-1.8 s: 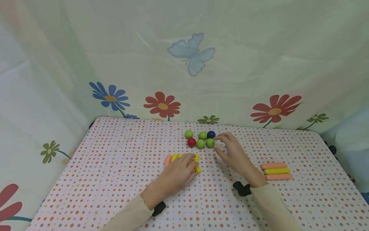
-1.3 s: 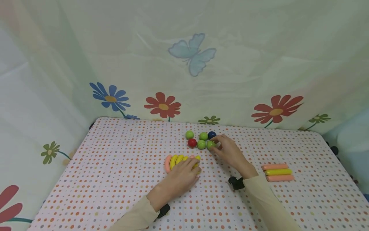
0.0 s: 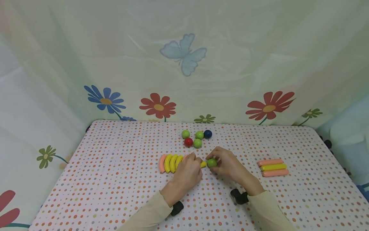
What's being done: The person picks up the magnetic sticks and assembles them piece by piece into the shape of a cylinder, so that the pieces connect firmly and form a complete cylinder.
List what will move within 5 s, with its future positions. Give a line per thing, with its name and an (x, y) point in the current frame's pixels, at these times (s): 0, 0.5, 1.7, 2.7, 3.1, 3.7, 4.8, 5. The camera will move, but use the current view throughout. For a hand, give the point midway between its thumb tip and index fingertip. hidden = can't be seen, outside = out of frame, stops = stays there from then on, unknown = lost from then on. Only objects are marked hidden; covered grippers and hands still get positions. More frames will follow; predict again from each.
green magnetic ball: (212, 163) (211, 165) (233, 164) (231, 166) (229, 167) (226, 169) (226, 184) (230, 186)
yellow curved magnetic stick: (202, 165) (202, 165) (219, 163) (217, 160) (215, 161) (213, 162) (217, 169) (221, 170)
green magnetic ball: (197, 143) (197, 143) hidden (202, 166) (202, 165) (202, 165) (204, 167) (209, 167)
left hand: (207, 168) (207, 167) (208, 143) (211, 166) (211, 165) (211, 165) (199, 143) (199, 149)
right hand: (217, 165) (215, 167) (236, 165) (234, 165) (231, 166) (230, 168) (225, 171) (229, 173)

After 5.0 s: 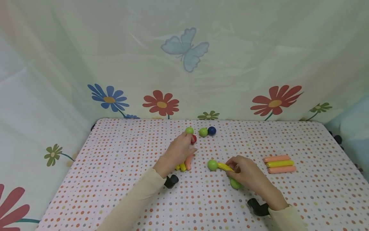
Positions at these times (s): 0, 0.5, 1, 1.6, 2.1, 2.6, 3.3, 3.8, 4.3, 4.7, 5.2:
green magnetic ball: (235, 184) (239, 182) (229, 177) (227, 176) (227, 176) (227, 177) (227, 177) (250, 184) (246, 182) (237, 180) (235, 180)
yellow curved magnetic stick: (225, 167) (230, 166) (220, 162) (219, 162) (219, 161) (219, 161) (220, 162) (242, 167) (241, 164) (235, 163) (233, 163)
green magnetic ball: (213, 165) (218, 163) (208, 159) (205, 159) (206, 159) (206, 159) (207, 159) (229, 163) (230, 158) (225, 155) (224, 155)
pink curved magnetic stick: (188, 163) (198, 164) (196, 162) (197, 161) (198, 161) (199, 161) (195, 171) (217, 168) (215, 159) (210, 154) (209, 154)
red magnetic ball: (193, 139) (193, 139) (193, 139) (193, 139) (193, 139) (193, 139) (193, 139) (194, 140) (201, 158) (196, 163) (198, 161)
left hand: (203, 146) (207, 165) (206, 163) (212, 161) (215, 160) (210, 161) (210, 157) (204, 142) (211, 160) (205, 165) (209, 163)
right hand: (234, 170) (239, 168) (229, 164) (226, 163) (227, 163) (227, 164) (228, 164) (250, 169) (249, 166) (243, 164) (242, 164)

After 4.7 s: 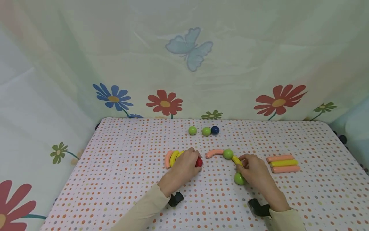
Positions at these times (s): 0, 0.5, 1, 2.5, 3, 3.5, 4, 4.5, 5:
green magnetic ball: (240, 179) (238, 179) (236, 181) (233, 186) (229, 188) (229, 188) (230, 188) (201, 183) (194, 179)
yellow curved magnetic stick: (238, 162) (237, 163) (234, 164) (237, 177) (235, 178) (235, 178) (223, 182) (211, 185) (203, 183)
green magnetic ball: (228, 154) (227, 154) (225, 155) (229, 159) (229, 160) (229, 160) (229, 161) (226, 172) (224, 174)
pink curved magnetic stick: (214, 152) (214, 152) (213, 152) (216, 153) (217, 153) (218, 153) (217, 153) (219, 160) (217, 162)
red magnetic ball: (199, 162) (201, 160) (202, 159) (204, 156) stops
left hand: (209, 164) (212, 162) (212, 161) (199, 156) (206, 156) (206, 158) stops
right hand: (246, 163) (246, 163) (244, 166) (232, 158) (233, 160) (232, 158) (236, 194) (206, 186) (201, 181)

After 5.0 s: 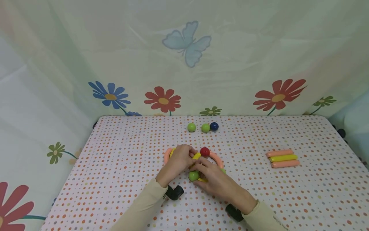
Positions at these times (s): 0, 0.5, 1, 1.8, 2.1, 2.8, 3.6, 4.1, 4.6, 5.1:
green magnetic ball: (224, 171) (222, 173) (220, 176) stops
pink straight magnetic stick: (280, 153) (280, 153) (280, 153) (280, 153) (280, 153) (280, 153) (280, 153) (276, 153) (271, 148) (210, 147)
right hand: (201, 178) (201, 176) (210, 156) (226, 183) (227, 181) (198, 177) (229, 159) (280, 153) (271, 149) (217, 147)

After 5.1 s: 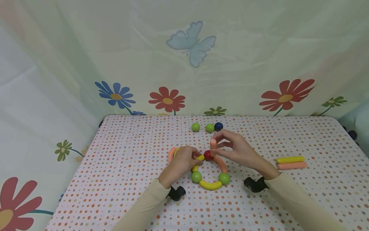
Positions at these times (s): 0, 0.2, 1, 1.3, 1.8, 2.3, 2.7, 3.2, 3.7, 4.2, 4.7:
yellow straight magnetic stick: (290, 160) (290, 160) (290, 160) (290, 160) (291, 159) (280, 158) (238, 159) (227, 169) stops
right hand: (221, 147) (219, 143) (219, 144) (242, 147) (295, 160) (283, 161) (245, 163) (234, 169) (244, 168) (295, 173) (294, 171)

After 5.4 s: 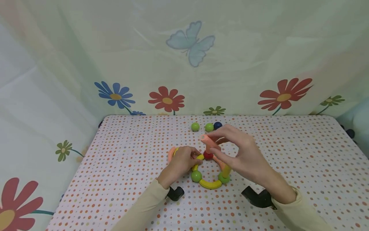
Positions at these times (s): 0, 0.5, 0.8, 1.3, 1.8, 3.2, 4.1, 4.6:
pink straight magnetic stick: (210, 142) (196, 166) (195, 168) stops
dark blue magnetic ball: (218, 125) (218, 125) (218, 125) (218, 125) (218, 126) (230, 136) (210, 135) (210, 134)
right hand: (217, 147) (202, 167) (201, 168) (202, 165) (226, 124) (235, 137) (215, 139) (214, 129)

